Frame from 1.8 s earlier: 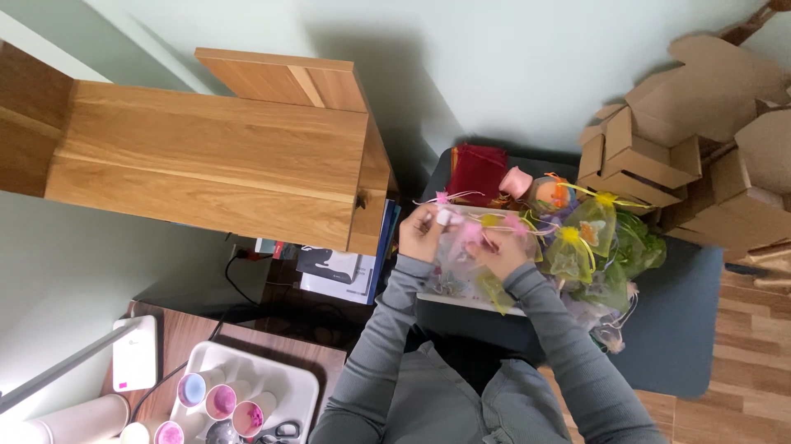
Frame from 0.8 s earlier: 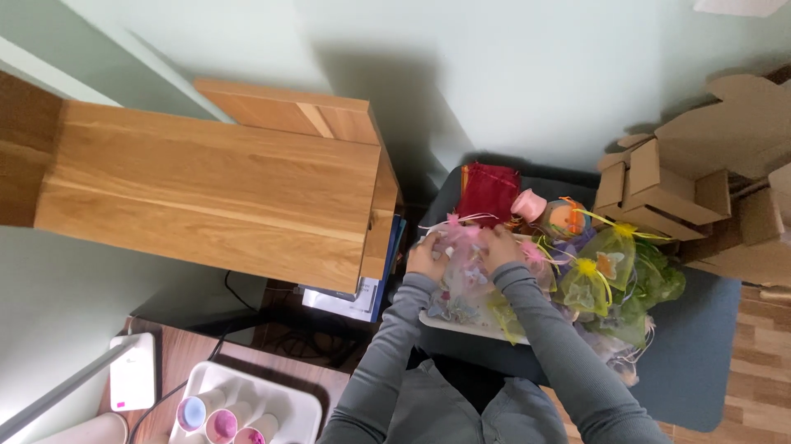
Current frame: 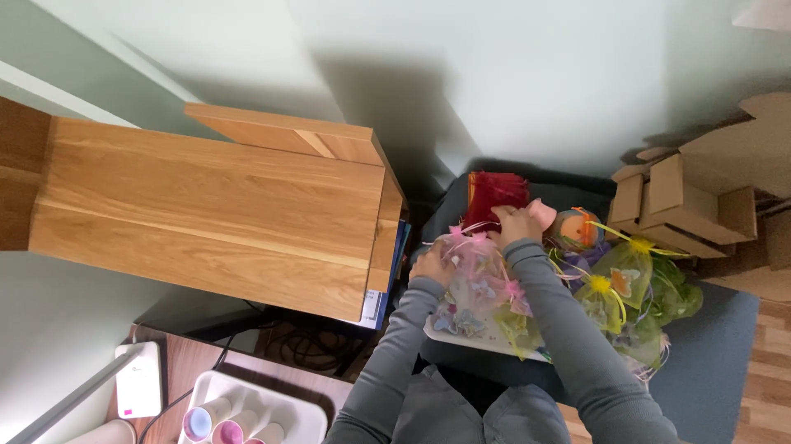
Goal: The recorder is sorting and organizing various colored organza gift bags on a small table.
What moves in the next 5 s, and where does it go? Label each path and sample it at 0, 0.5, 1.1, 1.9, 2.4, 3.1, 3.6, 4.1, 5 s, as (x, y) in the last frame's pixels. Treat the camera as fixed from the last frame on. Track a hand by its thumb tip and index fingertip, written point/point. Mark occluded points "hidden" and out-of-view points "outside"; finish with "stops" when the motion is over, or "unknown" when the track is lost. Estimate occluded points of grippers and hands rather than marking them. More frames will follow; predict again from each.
red organza bag: hidden hidden hidden (495, 198) (502, 210) (517, 281) (502, 327) (483, 351) (452, 326)
left hand: (456, 262)/(445, 241) (449, 254)/(443, 236) (469, 234)/(468, 216) (486, 211)/(475, 190) (499, 217)/(481, 192) (505, 297)/(493, 286) (490, 323)/(483, 322) (481, 337)/(469, 335) (470, 343)/(446, 301)
right hand: (490, 233)/(493, 209) (497, 229)/(495, 221) (513, 207)/(515, 191) (513, 202)/(513, 198) (520, 206)/(523, 206) (509, 307)/(519, 304) (511, 319)/(516, 322) (493, 339)/(487, 327) (483, 334)/(481, 317)

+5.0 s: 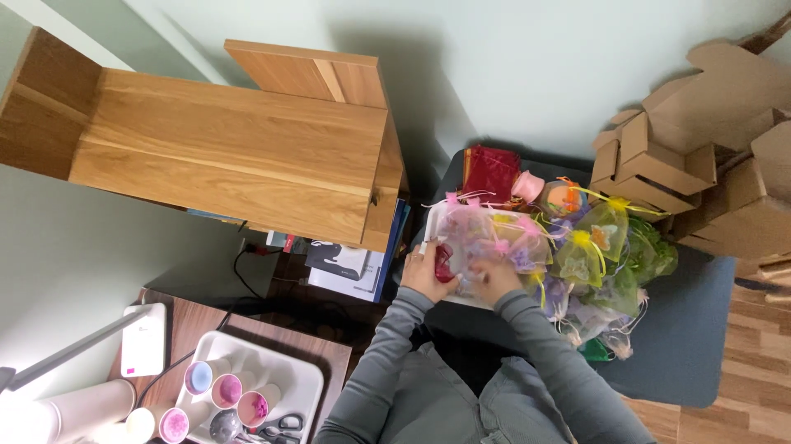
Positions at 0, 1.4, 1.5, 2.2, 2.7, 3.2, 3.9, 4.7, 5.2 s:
red organza bag: (444, 263) (474, 259) (475, 259) (479, 260) (477, 264) (479, 284) (496, 284) (487, 290) (482, 286)
light blue butterfly ornament: hidden (493, 246) (492, 249) (495, 250) (489, 261) (492, 251) (501, 244) (498, 246) hidden
left hand: (459, 279)/(439, 240) (484, 279)/(466, 229) (486, 278)/(465, 230) (492, 279)/(467, 229) (499, 281)/(470, 234) (474, 243)/(466, 228) (478, 261)/(478, 243) (482, 254)/(475, 249) (488, 249)/(482, 245)
right hand: (473, 282)/(471, 268) (492, 261)/(500, 243) (492, 265)/(498, 245) (494, 266)/(498, 246) (496, 280)/(487, 256) (494, 263)/(496, 232) (511, 254)/(514, 233) (515, 251)/(511, 237) (505, 259)/(503, 250)

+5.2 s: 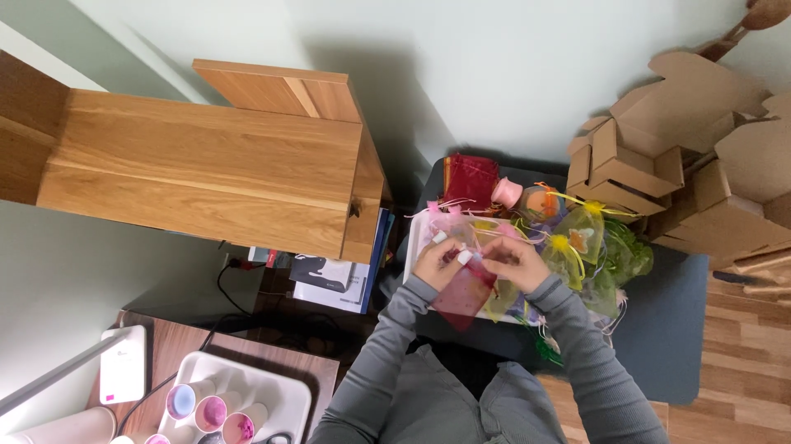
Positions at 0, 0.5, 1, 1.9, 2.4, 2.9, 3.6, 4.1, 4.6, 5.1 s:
red organza bag: (463, 292) (460, 281) (466, 262) (460, 255) (457, 255) (447, 232) (446, 226) (444, 239) stops
light blue butterfly ornament: hidden hidden hidden hidden (457, 259) (447, 236) hidden hidden hidden hidden
left hand: (467, 256)/(462, 252) (465, 247)/(459, 245) (459, 247)/(453, 243) (422, 246)/(425, 225) (428, 227)/(422, 223) (434, 215)/(431, 202) (435, 240)/(433, 223) (448, 190)/(446, 177) (457, 191)/(448, 187) (460, 174)/(456, 165)
right hand: (485, 264)/(483, 256) (471, 278)/(472, 268) (489, 262)/(485, 251) (518, 251)/(510, 241) (510, 241)/(505, 234) (501, 218)/(499, 208) (478, 207)/(475, 197) (466, 212)/(453, 200) (462, 218)/(450, 216) (476, 192)/(472, 187)

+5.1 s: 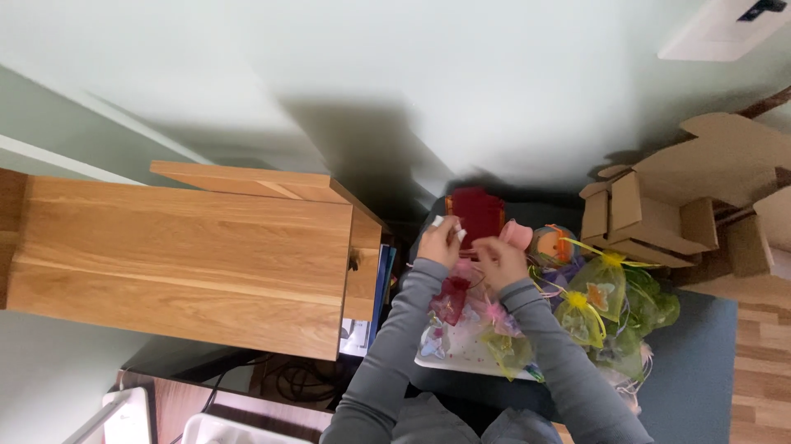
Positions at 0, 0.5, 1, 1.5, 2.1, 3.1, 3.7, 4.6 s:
red organza bag: (476, 222) (485, 272) (479, 342) (479, 346) (473, 333) (481, 350) (444, 334) (419, 329)
left hand: (463, 232)/(458, 222) (466, 298)/(457, 295) (459, 337)/(462, 328) (466, 353)/(462, 344) (476, 358)/(461, 356) (499, 398)/(477, 347) (449, 361)/(431, 318) (427, 345)/(401, 311)
right hand: (480, 250)/(476, 242) (494, 270)/(490, 262) (488, 341)/(482, 338) (486, 350)/(491, 341) (492, 345)/(489, 340) (483, 364)/(480, 333) (468, 355)/(467, 335) (449, 364)/(442, 341)

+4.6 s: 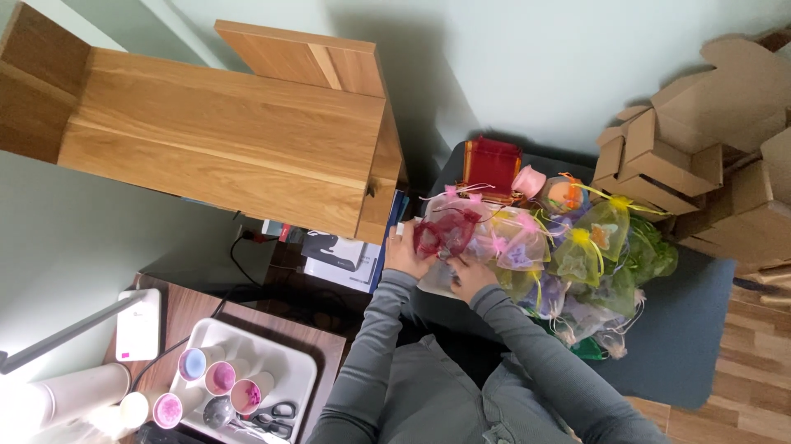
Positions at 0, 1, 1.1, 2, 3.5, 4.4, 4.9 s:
red organza bag: (430, 239) (461, 238) (463, 238) (466, 241) (482, 236) (484, 241) (470, 247)
left hand: (436, 255)/(416, 220) (472, 263)/(457, 216) (474, 263)/(459, 216) (483, 256)/(465, 217) (456, 229)/(454, 221) (450, 212)/(445, 201) (447, 219)/(441, 202)
right hand: (453, 282)/(448, 261) (493, 253)/(496, 223) (490, 255)/(495, 226) (475, 265)/(473, 250) (516, 242)/(520, 233) (540, 229)/(538, 220) (521, 219)/(518, 214)

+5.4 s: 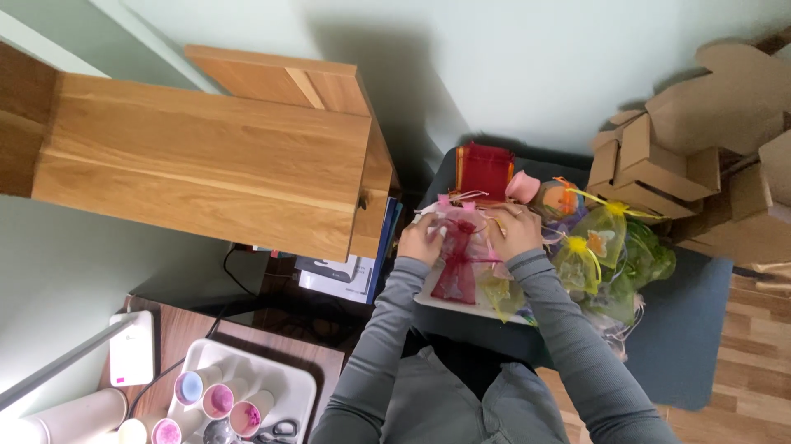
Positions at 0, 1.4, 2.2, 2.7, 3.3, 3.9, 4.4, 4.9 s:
red organza bag: hidden (484, 169) (495, 174) (486, 268) (470, 262) (469, 255) stops
left hand: (442, 230)/(437, 217) (470, 176)/(460, 178) (471, 197)/(466, 190) (455, 251)/(457, 241) (456, 261)/(449, 258) (474, 271)/(460, 269) (467, 264)/(456, 266) (482, 287)/(468, 256)
right hand: (490, 222)/(488, 214) (479, 198)/(477, 186) (510, 194)/(525, 166) (499, 256)/(497, 252) (491, 262)/(496, 250) (475, 269)/(482, 262) (490, 263)/(494, 255) (487, 276)/(478, 252)

